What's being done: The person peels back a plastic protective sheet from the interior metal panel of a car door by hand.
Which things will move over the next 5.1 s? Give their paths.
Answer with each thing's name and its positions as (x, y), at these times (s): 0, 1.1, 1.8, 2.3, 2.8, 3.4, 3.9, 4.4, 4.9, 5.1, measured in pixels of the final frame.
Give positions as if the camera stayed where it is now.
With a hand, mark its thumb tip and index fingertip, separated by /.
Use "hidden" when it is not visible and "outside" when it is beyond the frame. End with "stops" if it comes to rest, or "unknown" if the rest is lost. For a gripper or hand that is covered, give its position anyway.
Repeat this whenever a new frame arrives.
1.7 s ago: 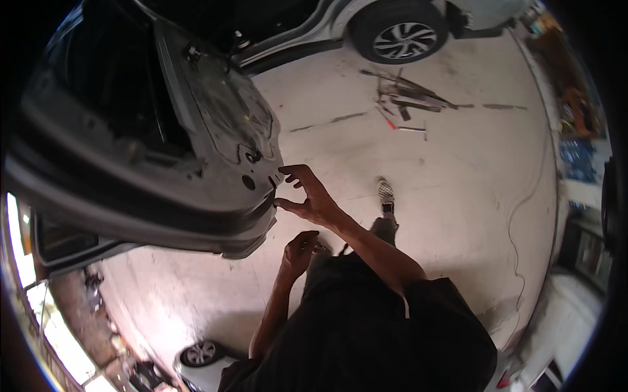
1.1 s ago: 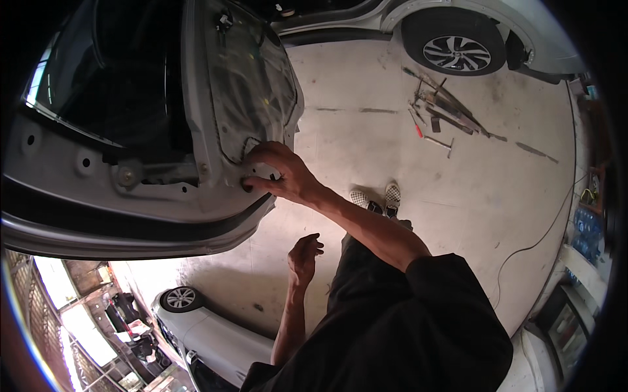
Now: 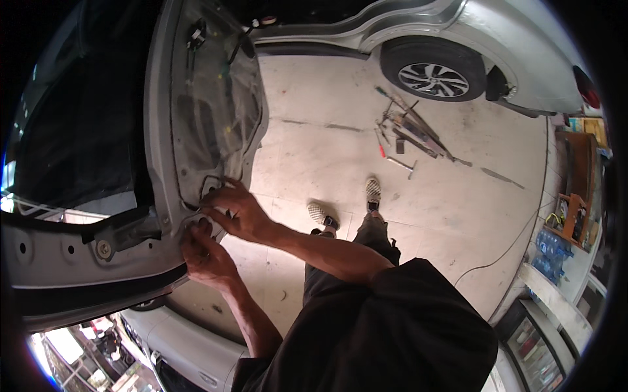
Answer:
clear plastic protective sheet: (218, 113) (217, 95) (207, 121) (196, 115) (201, 120) (201, 116) (199, 122) (202, 122) (206, 110) (207, 106)
left hand: (198, 226)/(195, 223) (221, 187)/(191, 201) (242, 216)/(237, 207) (217, 198)/(225, 186) (228, 192)/(214, 196) (241, 175)/(216, 176) (208, 173)/(208, 191) (208, 176)/(206, 189) (196, 183)/(201, 195) (196, 181)/(198, 187)
right hand: (209, 215)/(205, 206) (215, 212)/(211, 207) (226, 196)/(225, 186) (214, 184)/(220, 173) (218, 180)/(226, 172) (219, 174)/(221, 168) (229, 180)/(219, 176) (238, 187)/(220, 182) (239, 198)/(223, 190) (236, 197)/(225, 191)

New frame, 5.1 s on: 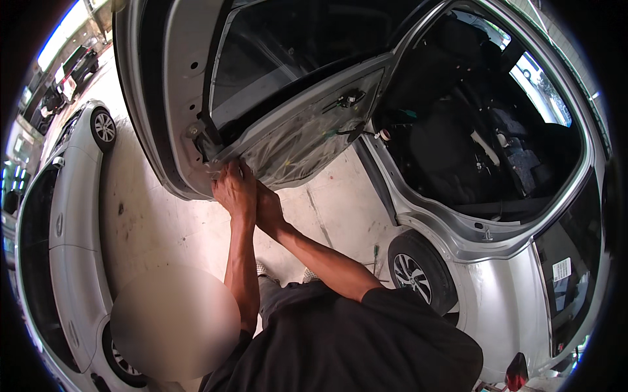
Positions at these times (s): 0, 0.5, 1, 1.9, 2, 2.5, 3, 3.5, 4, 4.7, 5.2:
clear plastic protective sheet: (299, 143) (291, 140) (291, 138) (285, 139) (289, 138) (290, 137) (292, 138) (296, 135) stops
left hand: (243, 162)/(239, 165) (244, 187)/(239, 183) (248, 175)/(256, 174) (252, 178)/(256, 174) (253, 179)/(257, 174) (254, 181)/(258, 178) (254, 182)/(257, 180) (252, 181)/(254, 186) stops
right hand: (243, 197)/(243, 186) (256, 155)/(259, 165) (252, 166)/(258, 169) (251, 163)/(259, 155) (252, 161)/(260, 155) (259, 161)/(264, 158) (267, 156)/(271, 152) (263, 150)/(271, 147) (266, 151)/(273, 149) (268, 149)/(277, 146) (273, 146)/(278, 144)

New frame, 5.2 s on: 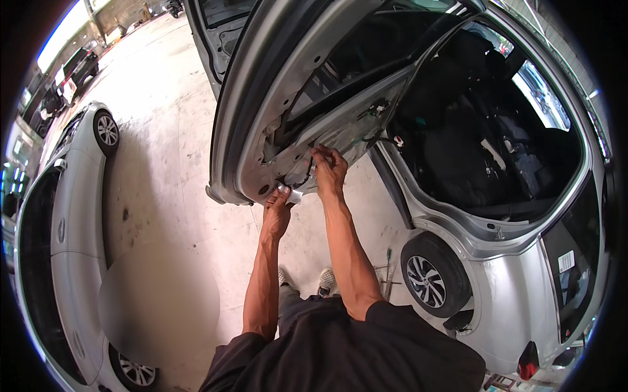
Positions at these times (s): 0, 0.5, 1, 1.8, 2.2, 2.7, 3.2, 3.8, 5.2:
right hand: (313, 150)/(316, 148) (308, 147)/(315, 142) (315, 149)/(314, 146) (314, 144)/(317, 145) (314, 142)/(320, 137) (324, 146)/(326, 147) (322, 138)/(330, 134) (325, 146)/(328, 144) (348, 136)/(345, 137)

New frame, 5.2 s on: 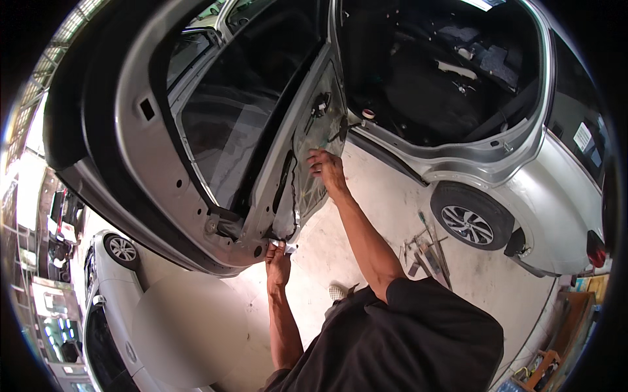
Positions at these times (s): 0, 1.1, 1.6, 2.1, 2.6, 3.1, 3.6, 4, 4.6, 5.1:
clear plastic protective sheet: (312, 163) (312, 165) (313, 161) (315, 165) (314, 164) (315, 152) (320, 140) (315, 147) (312, 150) (315, 158)
left hand: (281, 241)/(283, 233) (279, 243)/(281, 234) (278, 246)/(278, 236) (279, 245)/(280, 238) (301, 242)/(298, 249) (303, 148)/(287, 149) (307, 139)/(287, 146) (303, 145)/(289, 147) (309, 140)/(294, 141) (311, 139)/(298, 136)
right hand: (309, 153)/(308, 154) (299, 136)/(300, 138) (290, 139)/(296, 134) (305, 137)/(305, 140) (305, 142)/(308, 144) (301, 181)/(304, 178) (358, 193)/(364, 192) (363, 191)/(368, 192) (342, 142)/(339, 142) (329, 84)/(326, 77)

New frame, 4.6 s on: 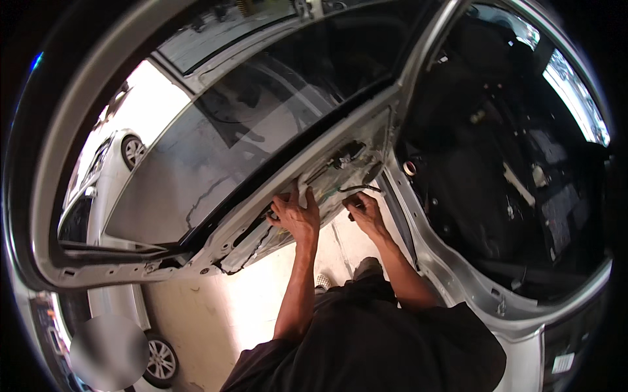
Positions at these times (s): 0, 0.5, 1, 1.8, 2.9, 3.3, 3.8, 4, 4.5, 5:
clear plastic protective sheet: (309, 201) (304, 213) (314, 204) (318, 200) (318, 200) (320, 199) (312, 209) (311, 213) (295, 224) (287, 226)
left hand: (311, 191)/(296, 183) (312, 192)/(299, 183) (309, 181)/(294, 184) (314, 175)/(302, 175) (322, 169)/(308, 169) (318, 173)/(307, 170) (320, 179)/(315, 167) (278, 229)/(259, 235) (228, 256)/(235, 255) (251, 253)/(257, 251)
right hand: (347, 205)/(346, 203) (373, 136)/(375, 126) (362, 132)/(362, 105) (359, 141)/(359, 106) (362, 143)/(360, 106) (361, 141)/(359, 105) (362, 140)/(360, 103) (368, 136)/(360, 104) (262, 230)/(246, 225) (228, 246)/(232, 240)

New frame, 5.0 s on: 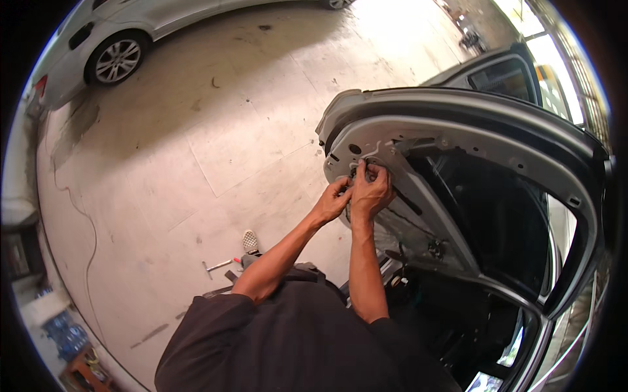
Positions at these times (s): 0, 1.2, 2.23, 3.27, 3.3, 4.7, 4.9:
left hand: (354, 188)/(354, 191) (370, 175)/(357, 170) (353, 161)/(341, 175) (335, 184)/(339, 169) (335, 182)/(334, 168) (364, 183)/(355, 170) (362, 175)/(354, 168)
right hand: (364, 165)/(370, 169) (374, 192)/(375, 181) (366, 201)/(370, 179) (365, 203)/(370, 180) (365, 203)/(370, 180) (379, 200)/(373, 181) (379, 204)/(372, 186)

